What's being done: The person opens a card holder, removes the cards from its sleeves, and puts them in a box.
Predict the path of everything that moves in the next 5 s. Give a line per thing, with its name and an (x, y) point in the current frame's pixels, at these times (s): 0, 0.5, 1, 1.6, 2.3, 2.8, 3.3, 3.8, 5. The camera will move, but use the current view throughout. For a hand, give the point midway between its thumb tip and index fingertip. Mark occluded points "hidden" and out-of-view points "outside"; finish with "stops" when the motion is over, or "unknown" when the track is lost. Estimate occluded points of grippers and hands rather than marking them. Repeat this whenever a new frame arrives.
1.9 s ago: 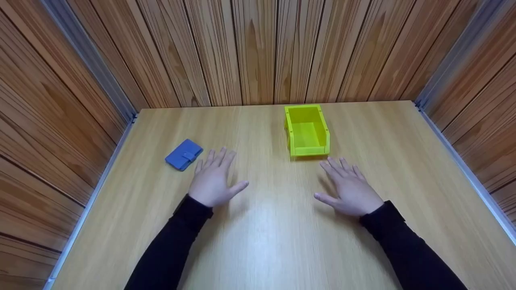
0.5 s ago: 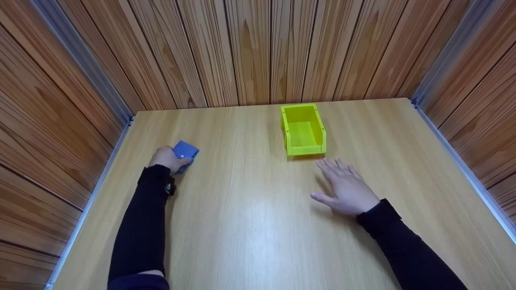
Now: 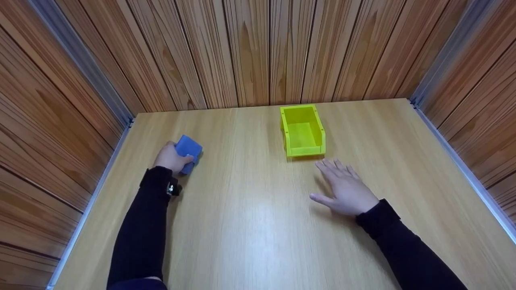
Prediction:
blue card holder: (188, 154) (229, 152) (259, 176) (264, 181) (270, 185) (271, 187) (273, 188) (274, 189) (272, 184)
left hand: (187, 150) (231, 148) (262, 170) (267, 176) (272, 184) (272, 185) (274, 185) (276, 186) (272, 182)

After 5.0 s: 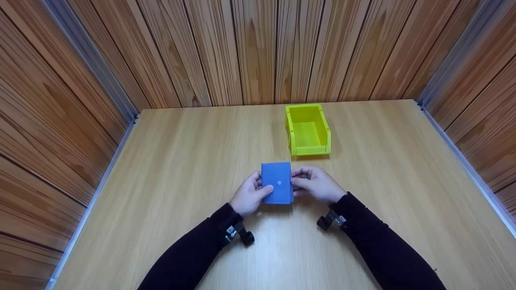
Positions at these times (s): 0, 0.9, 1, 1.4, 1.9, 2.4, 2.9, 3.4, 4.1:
left hand: (276, 181) (290, 192) (289, 194) (286, 192) (273, 182) (259, 180) stops
right hand: (293, 180) (293, 186) (293, 187) (294, 188) (301, 184) (306, 182) (308, 181) (282, 178) (288, 185)

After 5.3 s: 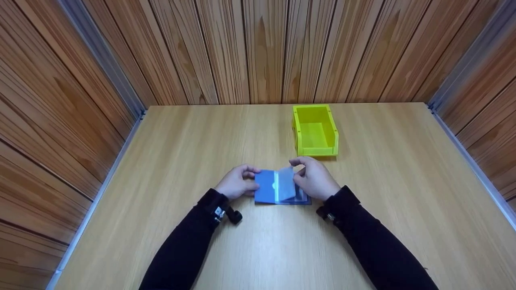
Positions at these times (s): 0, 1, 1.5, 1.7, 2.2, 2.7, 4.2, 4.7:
blue card with black stripe: hidden (266, 186) (266, 185) (268, 185) (268, 185) (269, 184) (278, 184) (291, 169)
right hand: (296, 170) (272, 202) (268, 178) (274, 172) (276, 176) (276, 174) (288, 177) (302, 165)

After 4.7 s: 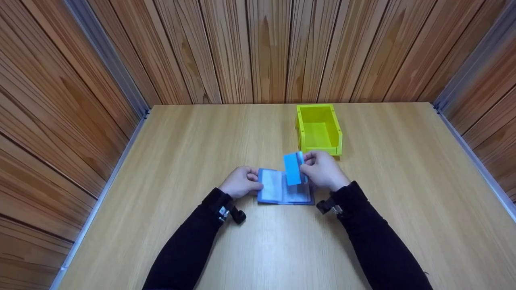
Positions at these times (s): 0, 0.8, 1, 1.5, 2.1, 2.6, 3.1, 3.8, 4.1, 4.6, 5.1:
blue card with black stripe: (294, 169) (319, 131) (320, 121) (319, 118) (316, 133) (312, 136) stops
right hand: (306, 165) (330, 128) (329, 118) (326, 115) (321, 132) (319, 126) (310, 123) (296, 185) stops

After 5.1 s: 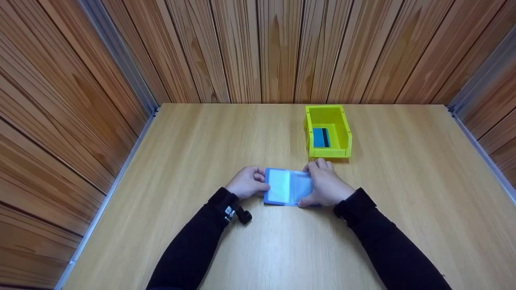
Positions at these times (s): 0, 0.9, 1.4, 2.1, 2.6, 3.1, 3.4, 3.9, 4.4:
blue card with chip: hidden hidden (277, 185) (278, 186) (279, 186) (279, 185) (280, 185) (286, 185) (294, 182)
right hand: (305, 189) (304, 173) (286, 185) (282, 197) (293, 176) (291, 180) (292, 182) (297, 179) (302, 175)

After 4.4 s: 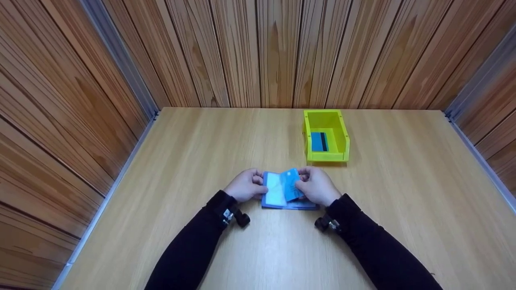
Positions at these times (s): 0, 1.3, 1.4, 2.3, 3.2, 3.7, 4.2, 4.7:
blue card with chip: (292, 185) (330, 135) (329, 136) (318, 142) stops
right hand: (300, 178) (339, 131) (337, 132) (316, 146) (304, 192) (304, 192) (305, 192) (302, 179)

